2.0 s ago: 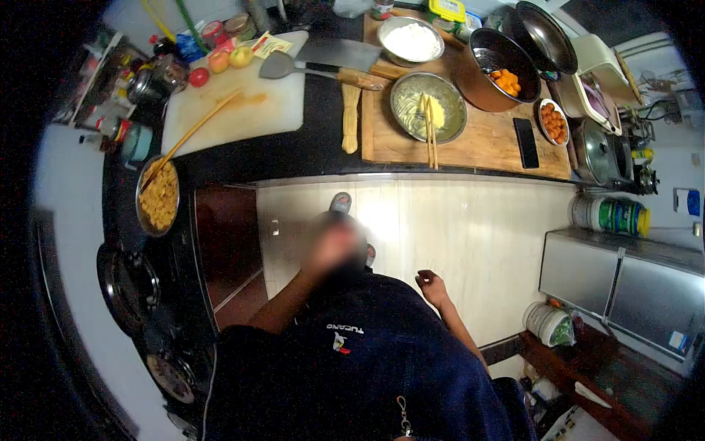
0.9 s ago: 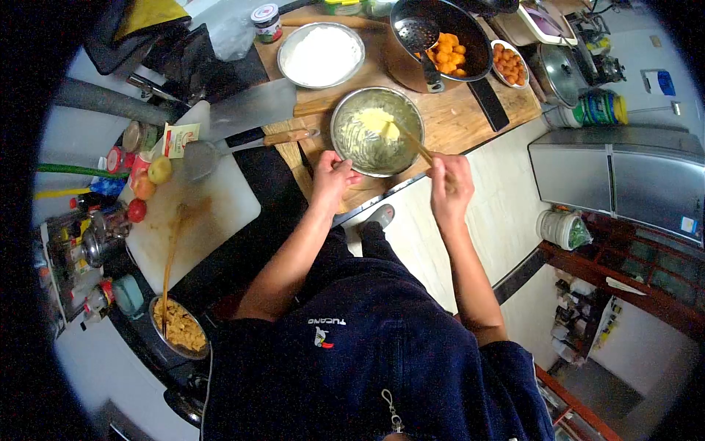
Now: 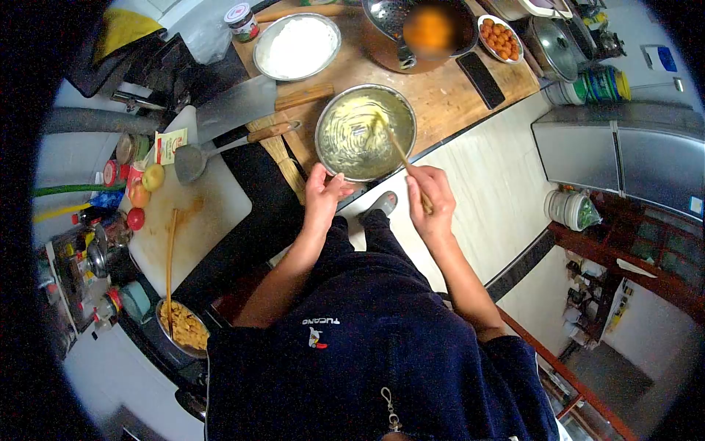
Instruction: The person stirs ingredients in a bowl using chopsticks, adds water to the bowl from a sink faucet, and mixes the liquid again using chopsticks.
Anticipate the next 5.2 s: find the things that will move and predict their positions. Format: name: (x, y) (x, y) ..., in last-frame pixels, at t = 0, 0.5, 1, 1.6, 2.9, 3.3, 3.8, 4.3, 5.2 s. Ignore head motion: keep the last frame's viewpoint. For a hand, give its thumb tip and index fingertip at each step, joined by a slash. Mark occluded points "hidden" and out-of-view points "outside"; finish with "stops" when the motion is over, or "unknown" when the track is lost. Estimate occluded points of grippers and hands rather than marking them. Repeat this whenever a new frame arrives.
steel mixing bowl with yellow batter: (366, 132) (362, 127) (364, 128) (355, 142) (351, 150) (350, 151) (359, 157) (364, 159) (358, 161)
pair of wooden chopsticks: (401, 158) (391, 174) (385, 166) (365, 178) (404, 167) (407, 180) (416, 185) (421, 189) (393, 196)
left hand: (342, 174)/(339, 168) (340, 168)/(338, 164) (339, 169)/(338, 165) (318, 165)/(315, 169) (307, 156)/(305, 159) (307, 159)/(305, 162) (318, 167)/(315, 168) (322, 172)/(317, 173) (310, 165)/(310, 170)
right hand: (413, 179)/(411, 169) (397, 197)/(396, 185) (391, 185)/(390, 174) (379, 195)/(378, 185) (414, 174)/(412, 168) (424, 183)/(417, 182) (436, 186)/(430, 186) (441, 193)/(433, 193) (420, 191)/(412, 193)

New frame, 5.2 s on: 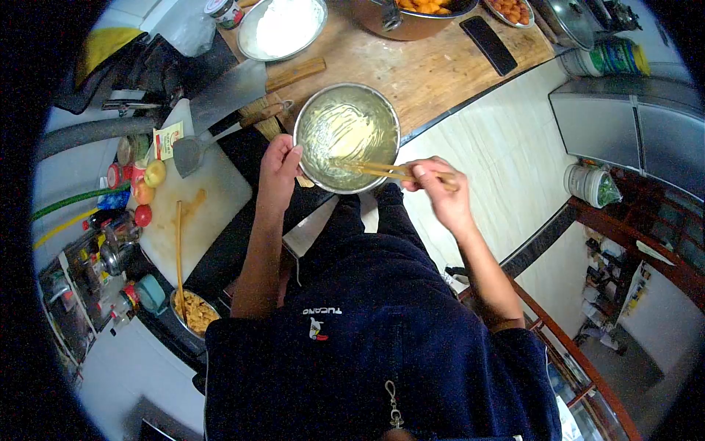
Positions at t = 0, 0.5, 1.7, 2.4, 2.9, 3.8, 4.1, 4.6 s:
pair of wooden chopsticks: (393, 172) (419, 151) (373, 159) (385, 162) (378, 180) (411, 167) (429, 141) (428, 161)
left hand: (299, 146)/(300, 151) (296, 147)/(298, 150) (301, 147)/(301, 151) (302, 143)/(303, 148) (307, 141)/(307, 146) (307, 140)/(304, 144) (312, 138)/(308, 142) (317, 130)/(309, 134)
right hand: (419, 167)/(411, 170) (436, 157)/(428, 156) (377, 178)/(377, 169) (381, 179)/(382, 171) (381, 198)/(377, 189) (429, 175)/(424, 171) (446, 149)/(440, 145) (452, 155)/(441, 159)

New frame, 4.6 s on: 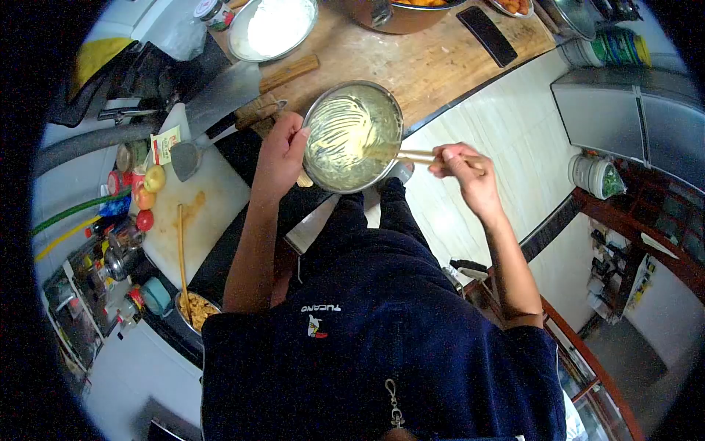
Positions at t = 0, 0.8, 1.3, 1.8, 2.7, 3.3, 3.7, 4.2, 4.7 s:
steel mixing bowl with yellow batter: (352, 137) (354, 135) (350, 135) (348, 135) (349, 129) (356, 119) stops
pair of wooden chopsticks: (423, 157) (414, 139) (418, 149) (412, 149) (399, 154) (392, 142) (378, 175) (395, 159) (399, 155)
left hand: (308, 130)/(299, 134) (306, 130)/(299, 134) (301, 131)/(296, 136) (301, 133)/(297, 138) (298, 131)/(301, 136) (305, 128)/(309, 131) (311, 142)/(314, 143) (318, 147)/(317, 148) (326, 147)/(323, 141)
right hand: (447, 151)/(437, 155) (450, 135)/(437, 137) (447, 143)/(434, 146) (439, 139)/(428, 144) (413, 167)/(409, 160) (399, 165)/(394, 153) (383, 195)/(378, 184) (401, 178)/(399, 167) (406, 175)/(403, 166)

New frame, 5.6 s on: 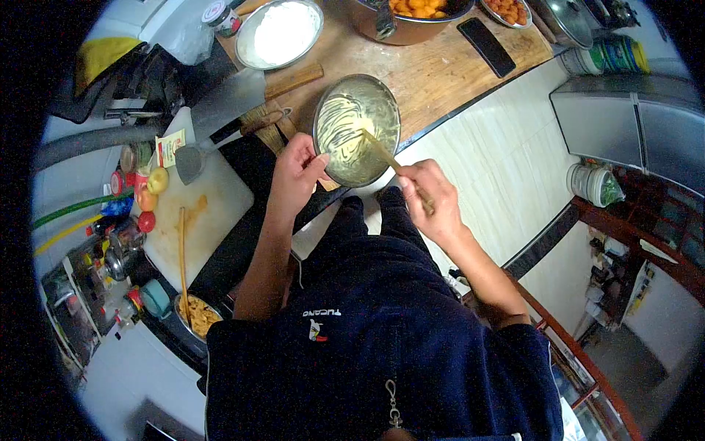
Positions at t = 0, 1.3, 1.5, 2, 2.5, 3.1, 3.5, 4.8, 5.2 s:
steel mixing bowl with yellow batter: (357, 130) (350, 139) (348, 129) (362, 106) (364, 106) (365, 107) (356, 108) (349, 106) (350, 104)
pair of wooden chopsticks: (397, 168) (413, 158) (409, 152) (365, 143) (361, 146) (366, 145) (344, 144) (336, 142) (339, 139)
left hand: (328, 157)/(317, 157) (317, 154)/(310, 155) (309, 148)/(304, 148) (328, 145)/(330, 140) (337, 155)/(342, 154) (346, 149)/(350, 147) (321, 147)/(328, 146) (314, 144)/(321, 145) (319, 140)/(326, 142)
right hand: (403, 181)/(401, 174) (438, 153)/(427, 153) (422, 163)/(421, 154) (362, 172)/(360, 160) (381, 177)/(371, 155) (386, 197)/(388, 194) (382, 203)/(384, 198) (378, 209)/(379, 203) (379, 207)/(380, 202)

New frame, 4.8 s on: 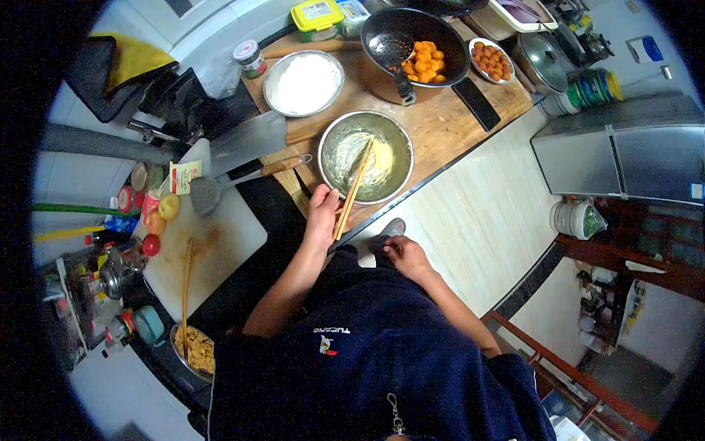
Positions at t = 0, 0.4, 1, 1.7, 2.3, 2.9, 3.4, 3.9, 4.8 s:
pair of wooden chopsticks: (354, 189) (356, 186) (358, 186) (358, 186) (358, 186) (358, 186) (358, 186) (393, 179) (388, 200)
left hand: (336, 189)/(341, 190) (340, 186)/(345, 188) (338, 194)/(343, 195) (325, 205)/(334, 206) (305, 207)/(310, 203) (281, 232)/(287, 246) (317, 226)/(328, 226) (355, 222)/(363, 218) (345, 190)/(349, 191)
right hand: (387, 249)/(388, 245) (388, 248)/(388, 244) (387, 246)/(387, 241) (389, 239)/(399, 248) (381, 242)/(389, 248) (371, 244)/(375, 242) (376, 235)/(373, 222) (392, 200)/(396, 191) (390, 205)/(389, 199)

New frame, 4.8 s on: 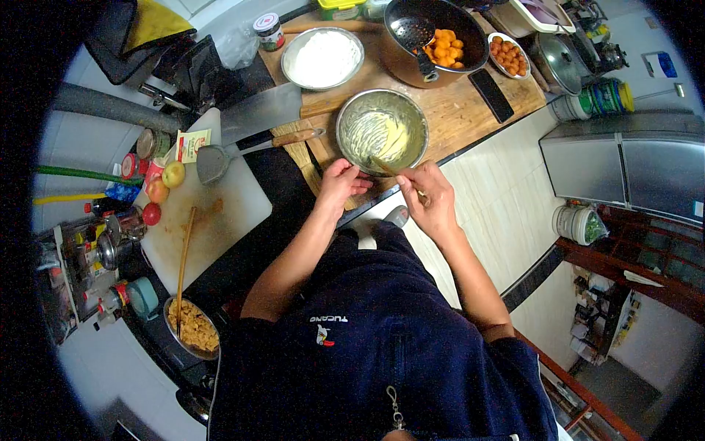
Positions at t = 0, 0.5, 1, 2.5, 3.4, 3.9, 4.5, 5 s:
steel mixing bowl with yellow batter: (382, 132) (382, 132) (387, 137) (385, 138) (543, 171) (592, 172) (608, 134) (600, 99)
pair of wooden chopsticks: (400, 178) (412, 159) (396, 173) (366, 170) (511, 182) (568, 177) (591, 136) (586, 103)
left hand: (357, 165)/(360, 167) (355, 160)/(354, 160) (360, 167)/(363, 165) (354, 168)/(358, 167) (525, 180)/(524, 182) (582, 172)/(579, 176) (601, 126)/(599, 130) (597, 99)/(597, 101)
right hand: (404, 179)/(404, 174) (413, 177)/(413, 167) (401, 193)/(400, 182) (417, 215)/(418, 210) (515, 222)/(514, 219) (547, 214)/(545, 211) (567, 164)/(564, 163) (582, 138)/(579, 137)

